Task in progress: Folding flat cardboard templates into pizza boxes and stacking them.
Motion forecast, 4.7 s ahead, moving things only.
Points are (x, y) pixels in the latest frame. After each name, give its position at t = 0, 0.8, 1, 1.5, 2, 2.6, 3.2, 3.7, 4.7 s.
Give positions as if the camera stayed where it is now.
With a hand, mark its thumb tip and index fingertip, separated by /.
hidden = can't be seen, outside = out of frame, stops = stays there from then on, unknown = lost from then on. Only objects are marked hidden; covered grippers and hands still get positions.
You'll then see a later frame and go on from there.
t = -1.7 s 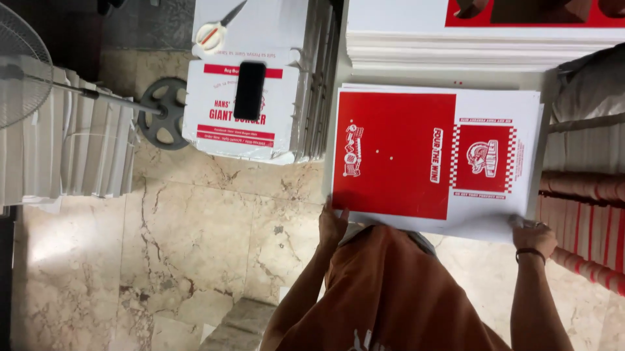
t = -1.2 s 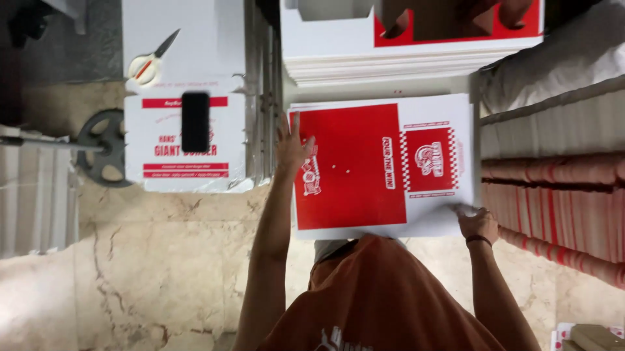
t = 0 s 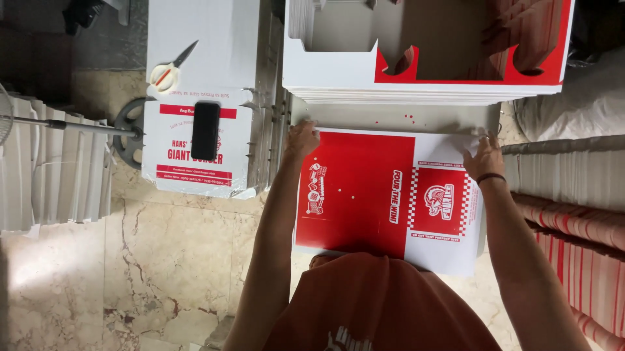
stack of red and white printed cardboard sheets: (389, 198) (395, 193) (394, 195) (381, 191) (375, 195) (387, 146) stops
bunch of red and white die-cut box blanks: hidden hidden hidden hidden (374, 199) (358, 202) (359, 205) (369, 211) (392, 221)
left hand: (317, 132)/(315, 127) (294, 200)/(296, 204) (293, 206)/(296, 207) (297, 216)/(295, 210) (300, 221)/(296, 202) (282, 229)/(273, 208) (278, 246)/(273, 234) (233, 229)/(251, 223) (256, 244)/(255, 230)
right hand: (463, 152)/(479, 141) (476, 222)/(481, 231) (478, 228)/(478, 225) (459, 225)/(471, 230) (449, 227)/(464, 226) (431, 262)/(442, 264) (451, 265)/(451, 261) (526, 237)/(517, 239) (524, 306)/(528, 296)

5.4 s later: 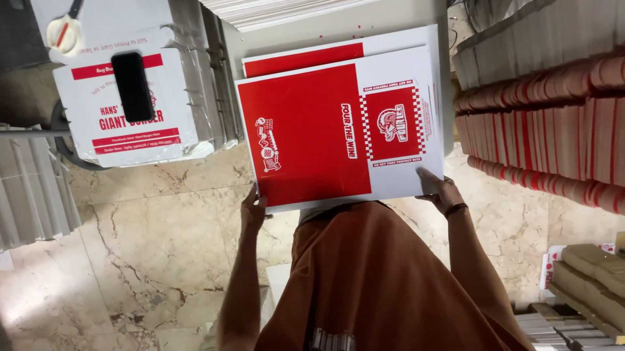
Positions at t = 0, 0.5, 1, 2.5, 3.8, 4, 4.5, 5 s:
bunch of red and white die-cut box blanks: (340, 132) (337, 126) (340, 132) (343, 125) (355, 128) (353, 131) (356, 134) (356, 136)
left hand: (267, 193)/(256, 180) (414, 148)/(394, 105) (389, 151)/(404, 105) (352, 179)/(379, 155) (319, 194)/(333, 161) (315, 198)/(330, 162) (313, 188)/(325, 157) (307, 190)/(329, 157)
right hand: (423, 170)/(422, 170) (422, 172)/(424, 174) (436, 132)/(430, 144) (384, 178)/(381, 177) (369, 181)/(364, 194) (330, 197)/(329, 198) (303, 207)/(306, 202) (313, 204)/(320, 203)

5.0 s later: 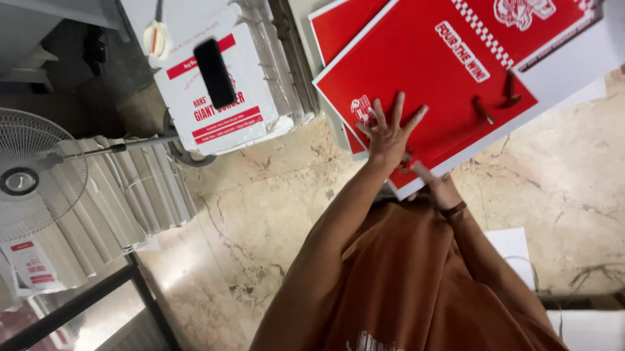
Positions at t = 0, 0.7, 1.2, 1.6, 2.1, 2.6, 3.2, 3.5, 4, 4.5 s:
bunch of red and white die-cut box blanks: (459, 68) (456, 52) (467, 72) (456, 107) (436, 72) (430, 72) (440, 63) (451, 60) (442, 55) (436, 53)
left hand: (398, 148)/(423, 104) (379, 117)/(410, 85) (378, 76)/(363, 64) (374, 157)/(374, 153) (457, 164)/(458, 162) (535, 178)/(532, 175) (555, 108)/(561, 47) (575, 83)/(567, 40) (524, 107)/(559, 61) (530, 101)/(552, 67)
right hand: (410, 161)/(417, 161) (396, 180)/(416, 182) (460, 165)/(465, 173) (522, 176)/(534, 184) (533, 1)/outside outside/(612, 114) (575, 98)/(551, 107) (574, 98)/(565, 125) (568, 80)/(567, 98) (570, 83)/(563, 101)

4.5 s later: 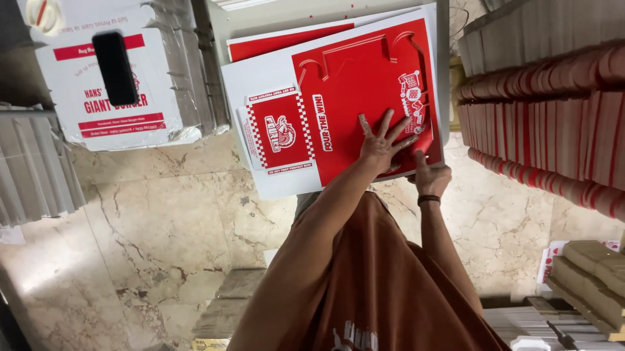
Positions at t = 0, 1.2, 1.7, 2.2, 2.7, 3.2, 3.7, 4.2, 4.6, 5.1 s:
bunch of red and white die-cut box blanks: (334, 109) (336, 118) (341, 122) (339, 123) (335, 127) (341, 126) (349, 125) stops
red and white cardboard offcut frame: hidden hidden hidden hidden hidden hidden (357, 124) (339, 89) (352, 150) outside
left hand: (396, 161)/(411, 139) (334, 174)/(340, 131) (335, 174)/(345, 130) (337, 163)/(338, 131) (250, 178)/(228, 171) (256, 178)/(249, 169) (242, 177)/(247, 175) (142, 111)/(142, 109) (162, 163)/(158, 152) outside
right hand: (419, 155)/(415, 167) (330, 173)/(337, 184) (335, 172)/(331, 187) (342, 183)/(343, 183) (393, 173)/(391, 171) (421, 108)/(440, 108) (434, 96)/(454, 102) (482, 18)/(495, 30) (486, 82)/(497, 76) outside

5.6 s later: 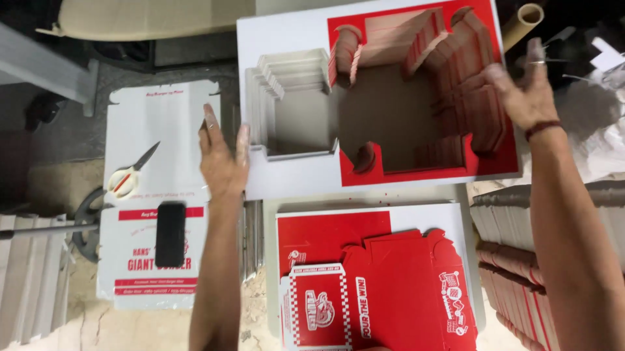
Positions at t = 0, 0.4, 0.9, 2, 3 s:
bunch of red and white die-cut box blanks: (381, 297) (381, 297) (381, 297) (380, 300) (366, 321)
red and white cardboard offcut frame: (376, 99) (368, 94) (380, 89) (363, 142) (363, 142)
left hand: (254, 133)/(215, 105) (277, 197)/(293, 146) (281, 199)/(289, 140) (304, 315)/(270, 298) (250, 350)/(251, 332)
right hand: (485, 77)/(529, 47) (475, 178)/(485, 159) (482, 179)/(484, 147) (455, 291)/(475, 276) outside/(447, 349)

